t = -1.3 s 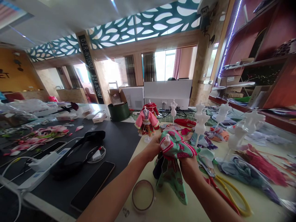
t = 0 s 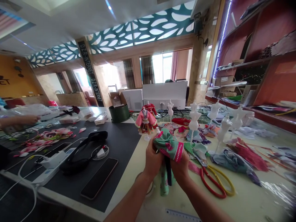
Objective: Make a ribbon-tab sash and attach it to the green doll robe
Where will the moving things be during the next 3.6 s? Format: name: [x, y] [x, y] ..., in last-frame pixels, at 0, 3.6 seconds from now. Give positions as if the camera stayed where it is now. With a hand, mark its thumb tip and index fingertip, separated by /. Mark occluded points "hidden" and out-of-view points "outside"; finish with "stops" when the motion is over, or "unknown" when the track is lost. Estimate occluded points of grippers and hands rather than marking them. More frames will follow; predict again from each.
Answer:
right hand: [168, 148]/[167, 147] [174, 149]/[174, 152]

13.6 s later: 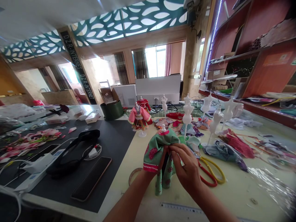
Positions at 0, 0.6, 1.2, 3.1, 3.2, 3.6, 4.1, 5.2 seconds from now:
green floral doll robe on mini mannequin: [163, 153] [162, 154] [162, 153] [147, 138] [147, 138] [144, 136] hidden [159, 158]
roll of white tape: [137, 179] [137, 179] [137, 179] [131, 177] [131, 178] [142, 173] [170, 160] [171, 147]
left hand: [165, 141]/[164, 136] [166, 150]/[164, 141] [168, 147]/[166, 142] unknown
right hand: [174, 153]/[168, 149] [173, 155]/[166, 148] [174, 152]/[166, 147] [149, 189]/[143, 186] [147, 190]/[142, 187] [155, 181]/[155, 185] [181, 153]/[180, 156] [172, 163]/[168, 161]

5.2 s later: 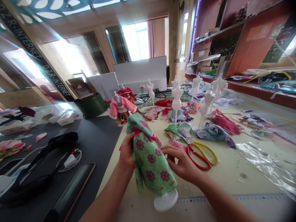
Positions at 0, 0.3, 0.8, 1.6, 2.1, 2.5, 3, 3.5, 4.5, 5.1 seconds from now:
green floral doll robe on mini mannequin: [148, 155] [144, 153] [144, 159] [143, 150] [157, 168] [170, 161] [170, 165] [171, 168] [170, 167] [169, 167]
roll of white tape: [160, 146] [167, 138] [167, 148] [172, 134] [174, 133] [182, 126] [175, 131] [177, 133] [174, 133] [174, 133]
left hand: [138, 133]/[139, 132] [134, 133]/[134, 130] [134, 138]/[134, 140] [136, 140]/[136, 138] [165, 161]/[170, 151] [179, 164]/[192, 151] [184, 171]/[193, 159] [186, 168]/[196, 155] [175, 159]/[182, 148] [175, 160]/[181, 148]
right hand: [164, 159]/[159, 157] [174, 143]/[173, 149] [176, 148]/[176, 154] [180, 141]/[174, 144] [174, 149]/[171, 143] [182, 145]/[176, 139] [189, 139]/[190, 128] [188, 139]/[188, 135] [187, 140]/[188, 135] [188, 139]/[188, 139]

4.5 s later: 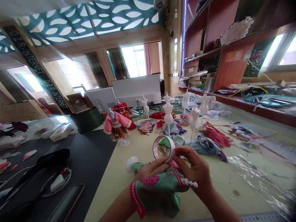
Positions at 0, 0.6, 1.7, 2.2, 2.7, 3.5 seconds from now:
green floral doll robe on mini mannequin: [160, 186] [159, 187] [158, 185] [158, 186] [154, 182] [149, 177]
roll of white tape: [164, 149] [163, 149] [162, 148] [163, 148] [158, 146] [150, 141]
red-handled scissors: [191, 177] [191, 177] [191, 177] [191, 177] [191, 177] [199, 181]
left hand: [165, 177]/[171, 165] [165, 178]/[171, 164] [165, 175]/[169, 164] [162, 172]/[166, 158] unknown
right hand: [175, 157]/[175, 153] [175, 156]/[176, 156] [174, 156]/[176, 156] [175, 155]/[177, 158] [188, 155]/[186, 154] [206, 184]/[202, 175]

